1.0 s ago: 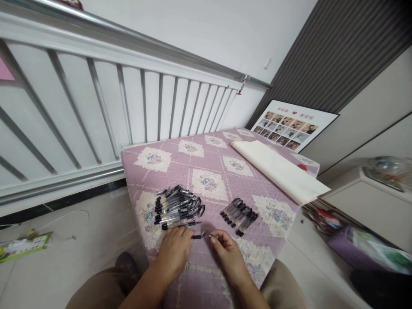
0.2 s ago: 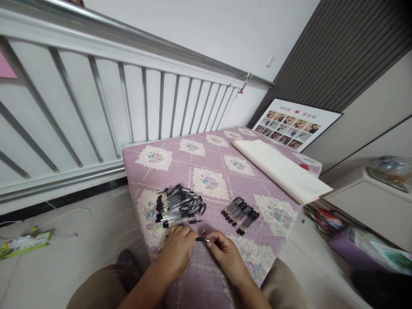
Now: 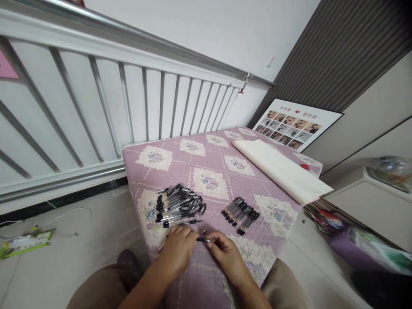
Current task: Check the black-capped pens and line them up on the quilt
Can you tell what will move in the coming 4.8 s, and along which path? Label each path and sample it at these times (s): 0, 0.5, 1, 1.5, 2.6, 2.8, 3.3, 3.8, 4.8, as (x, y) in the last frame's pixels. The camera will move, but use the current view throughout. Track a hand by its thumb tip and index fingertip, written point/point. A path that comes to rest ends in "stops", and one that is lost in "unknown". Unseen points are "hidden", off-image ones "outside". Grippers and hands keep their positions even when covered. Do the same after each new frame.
clear pen with black grip: (188, 238) (188, 239) (187, 238) (187, 238) (188, 237) (188, 237) (189, 238) (188, 239) (180, 225)
left hand: (195, 239)/(199, 240) (195, 240)/(199, 241) (195, 239)/(199, 239) (195, 238)/(198, 238) (193, 238)/(199, 235) (193, 239)/(199, 235) (194, 239)/(200, 235) (194, 239)/(200, 236) (185, 225)/(190, 219)
right hand: (207, 241)/(207, 241) (206, 241)/(206, 242) (206, 238)/(205, 245) (205, 240)/(202, 242) (206, 239)/(203, 237) (205, 240)/(203, 244) (206, 240)/(204, 240) (209, 237)/(207, 243) (201, 210)/(203, 202)

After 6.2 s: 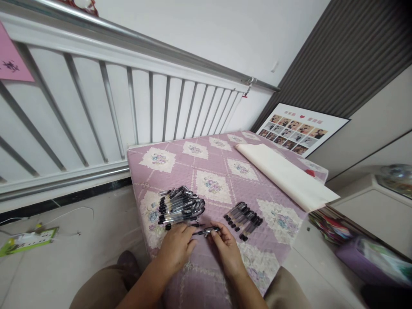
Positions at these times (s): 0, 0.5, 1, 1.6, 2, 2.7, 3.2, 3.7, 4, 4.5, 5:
clear pen with black grip: (187, 236) (190, 236) (193, 236) (218, 242) (260, 243) (256, 234) stops
pen cap with black clip: (212, 230) (213, 231) (212, 233) (229, 235) (269, 238) (265, 227) hidden hidden hidden hidden hidden
left hand: (193, 239)/(197, 230) (192, 237)/(195, 237) (190, 237)/(193, 238) (200, 248)/(204, 237) (198, 243)/(202, 240) (194, 235)/(199, 232) (190, 230)/(194, 227) (193, 232)/(194, 230) (192, 232)/(192, 232) stops
right hand: (211, 230)/(210, 222) (212, 230)/(211, 223) (210, 233)/(208, 233) (231, 233)/(228, 227) (270, 230)/(268, 225) (261, 225)/(263, 220) (218, 235)/(216, 230) (207, 238)/(202, 234) (208, 237)/(203, 236) (209, 235)/(205, 230) (209, 237)/(205, 225)

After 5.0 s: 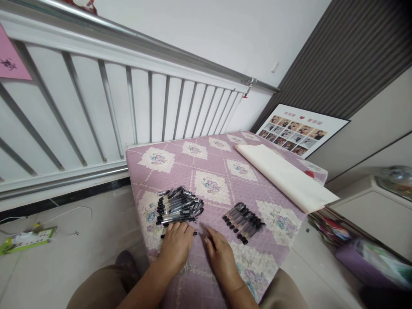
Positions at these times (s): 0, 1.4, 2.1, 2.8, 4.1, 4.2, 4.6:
right hand: (207, 238)/(203, 226) (206, 236)/(203, 232) (203, 238)/(200, 238) (203, 238)/(202, 240) stops

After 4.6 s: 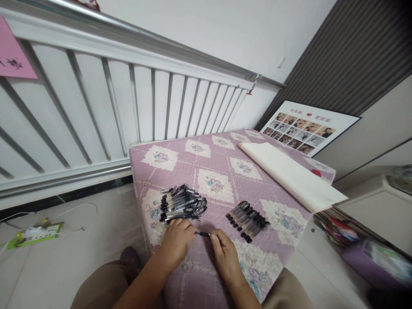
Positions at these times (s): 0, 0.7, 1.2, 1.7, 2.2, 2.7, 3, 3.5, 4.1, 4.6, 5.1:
clear pen with black grip: (190, 230) (190, 229) (190, 229) (189, 229) (189, 234) (182, 223) (181, 224) (183, 229) (183, 228) (182, 229) (188, 235)
pen cap with black clip: hidden hidden hidden hidden hidden hidden hidden hidden (202, 216) (219, 225) (213, 233)
left hand: (195, 233)/(196, 234) (195, 233)/(196, 233) (194, 232)/(196, 233) (194, 233)/(196, 233) (196, 237)/(197, 237) (185, 225)/(189, 221) (186, 225)/(190, 221) (188, 229)/(192, 225) (188, 228)/(191, 225) (189, 229)/(192, 227) (196, 236)/(198, 236)
right hand: (211, 234)/(209, 238) (209, 235)/(208, 240) (210, 235)/(208, 236) (208, 236)/(207, 237) (212, 233)/(208, 236) (203, 221)/(199, 220) (199, 222)/(198, 222) (205, 216)/(203, 207) (204, 219)/(201, 213) (216, 225)/(216, 222) (207, 234)/(207, 232)

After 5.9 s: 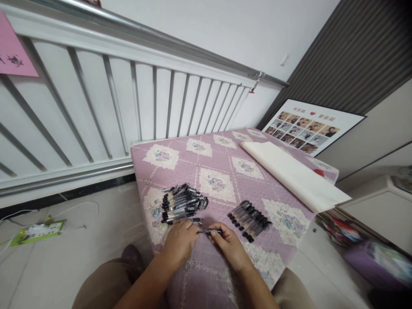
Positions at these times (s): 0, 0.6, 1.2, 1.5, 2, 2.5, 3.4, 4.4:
clear pen with black grip: (192, 233) (197, 233) (226, 243) (272, 248) (270, 242) (269, 239) stops
clear pen with black grip: (184, 221) (184, 221) (184, 221) (184, 221) (184, 221) (184, 221) (184, 221) (185, 231)
pen cap with black clip: (214, 232) (215, 231) (240, 239) (284, 247) (278, 237) (277, 234) (275, 230) (275, 230)
left hand: (196, 233)/(197, 234) (197, 233)/(199, 234) (199, 239)/(199, 228) (199, 248)/(205, 232) (252, 286)/(256, 255) (255, 278)/(259, 254) (233, 259)/(234, 238) (200, 229)/(201, 226)
right hand: (211, 231)/(208, 230) (211, 229)/(210, 230) (238, 235)/(234, 233) (285, 239)/(278, 236) (280, 231)/(275, 225) (282, 229)/(277, 224) (267, 224)/(260, 218) (225, 240)/(219, 241)

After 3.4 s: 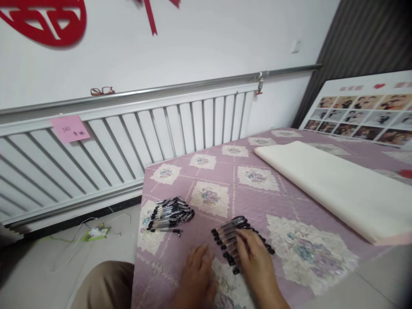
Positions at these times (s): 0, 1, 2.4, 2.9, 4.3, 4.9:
clear pen with black grip: (165, 230) (165, 240) (167, 249) (166, 253) stops
left hand: (208, 278)/(211, 254) (177, 239)/(179, 236) (180, 248)/(182, 247) (173, 252)/(177, 243) (177, 253)/(181, 250) (178, 255)/(183, 251)
right hand: (238, 238)/(234, 232) (192, 251)/(186, 250) (194, 249)/(189, 248) (187, 250)/(185, 245) (190, 247)/(188, 249) (189, 253)/(183, 254)

